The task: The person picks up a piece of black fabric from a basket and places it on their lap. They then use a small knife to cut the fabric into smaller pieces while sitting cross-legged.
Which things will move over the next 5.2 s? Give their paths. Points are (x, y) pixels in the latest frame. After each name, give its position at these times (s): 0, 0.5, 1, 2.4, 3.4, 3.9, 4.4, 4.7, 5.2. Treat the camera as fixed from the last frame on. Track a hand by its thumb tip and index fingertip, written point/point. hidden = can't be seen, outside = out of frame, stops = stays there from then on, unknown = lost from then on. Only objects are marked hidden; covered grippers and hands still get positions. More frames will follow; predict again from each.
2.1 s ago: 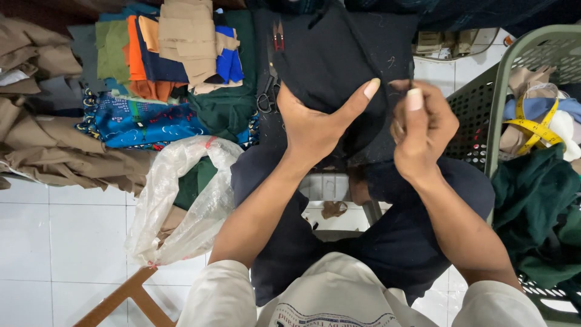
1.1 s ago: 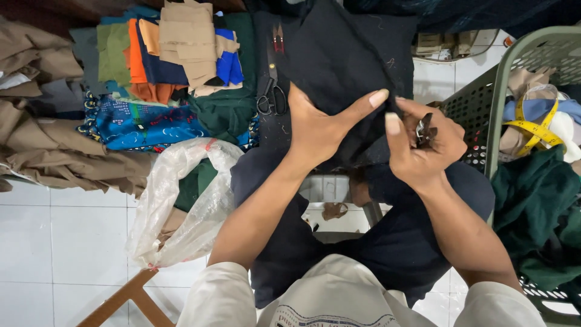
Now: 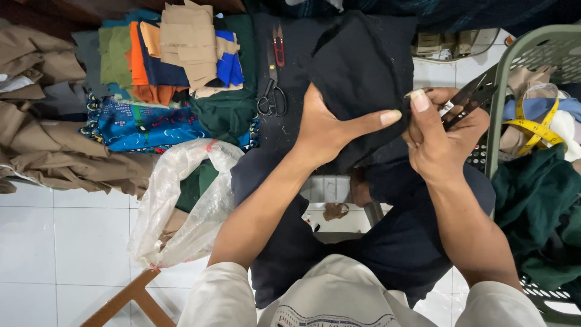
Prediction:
black fabric piece: (360, 80) (334, 68) (334, 71) (372, 88) (440, 60) (440, 43) (407, 56) (398, 59) (394, 64)
black metal thread snips: (463, 102) (440, 135) (442, 92) (458, 92) (533, 78) (494, 106) (486, 94) (471, 101) (470, 96)
left hand: (393, 114)/(370, 67) (369, 87)/(339, 53) (371, 87)/(354, 76) (394, 104)/(386, 105) (467, 69)/(467, 31) (483, 46)/(462, 55) (418, 67)/(429, 73) (387, 62)/(428, 61) (348, 61)/(427, 87)
right hand: (422, 94)/(420, 104) (440, 150)/(399, 144) (422, 102)/(404, 91) (417, 88)/(411, 100) (580, 73)/(489, 62) (521, 93)/(457, 93) (487, 104)/(491, 72) (475, 108)/(482, 80) (474, 106)/(482, 78)

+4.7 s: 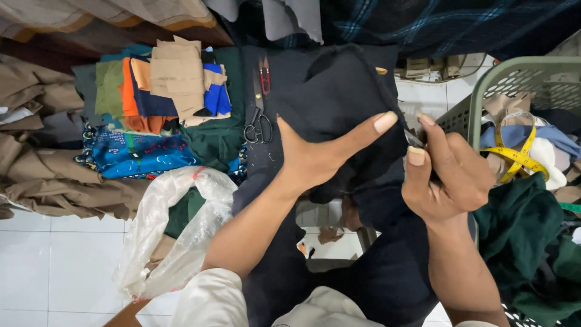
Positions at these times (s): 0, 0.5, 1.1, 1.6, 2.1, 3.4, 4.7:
left hand: (335, 103)/(375, 102) (306, 99)/(386, 122) (323, 110)/(390, 126) (333, 114)/(388, 121) (314, 112)/(389, 127) (318, 104)/(391, 132) (316, 106)/(393, 128)

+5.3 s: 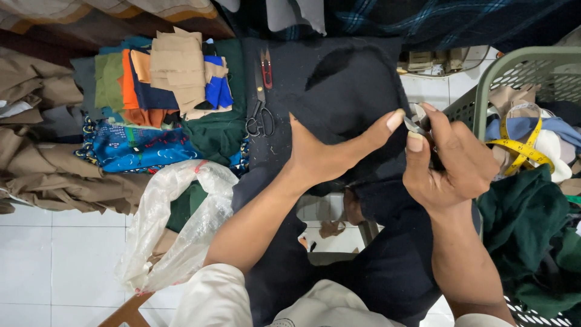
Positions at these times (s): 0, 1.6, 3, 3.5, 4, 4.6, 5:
black fabric piece: (354, 100) (363, 103) (358, 100) (361, 101) (361, 103) stops
black metal thread snips: (418, 124) (440, 136) (418, 120) (419, 123) (424, 124) (422, 125) (428, 126)
left hand: (314, 98)/(396, 117) (404, 141)/(402, 124) (338, 102)/(395, 121) (339, 107)/(398, 131) (400, 130)/(388, 119) (402, 134)/(395, 127) (405, 136)/(398, 131)
right hand: (415, 136)/(427, 107) (409, 127)/(430, 110) (416, 133)/(421, 106) (418, 132)/(417, 112) (421, 134)/(424, 111) (421, 132)/(419, 115) (425, 133)/(412, 119)

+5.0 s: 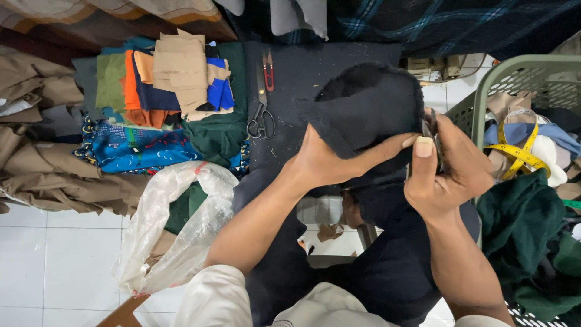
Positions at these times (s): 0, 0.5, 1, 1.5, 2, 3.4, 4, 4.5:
black fabric piece: (369, 109) (377, 113) (365, 108) (372, 112) (376, 115) (375, 115) (377, 119) (378, 119)
black metal thread snips: (430, 130) (454, 138) (444, 135) (425, 131) (428, 132) (430, 135) (434, 136) (435, 135)
left hand: (409, 139)/(402, 134) (415, 147)/(400, 145) (409, 123)/(390, 135) (411, 134)/(412, 117) (415, 140)/(413, 133) (417, 137)/(420, 132) (422, 139)/(424, 133) (418, 144)/(424, 134)
right hand: (428, 137)/(415, 123) (436, 124)/(437, 128) (446, 144)/(448, 115) (427, 144)/(441, 117) (431, 146)/(435, 119) (432, 150)/(436, 119) (436, 151)/(432, 124) (435, 148)/(437, 118)

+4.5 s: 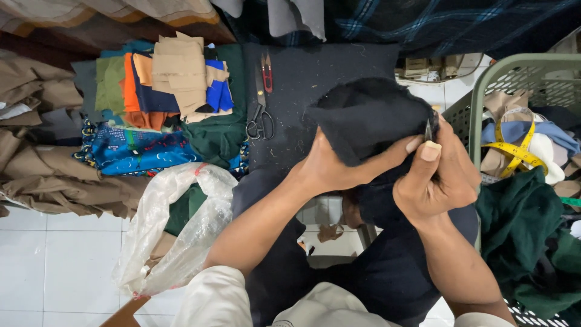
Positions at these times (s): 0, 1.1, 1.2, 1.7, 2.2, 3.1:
black fabric piece: (374, 118) (374, 113) (375, 107) (357, 97) (360, 104) (361, 103)
black metal thread snips: (430, 133) (442, 140) (439, 141) (425, 144) (417, 125) (421, 129)
left hand: (414, 142)/(420, 132) (408, 139)/(402, 129) (402, 127)/(392, 122) (393, 112)/(383, 106) (399, 120)/(391, 112) (364, 114)/(392, 117)
right hand: (431, 146)/(433, 116) (425, 131)/(422, 132) (423, 130)/(415, 136) (412, 142)/(424, 119) (413, 139)/(426, 113) (416, 139)/(428, 114)

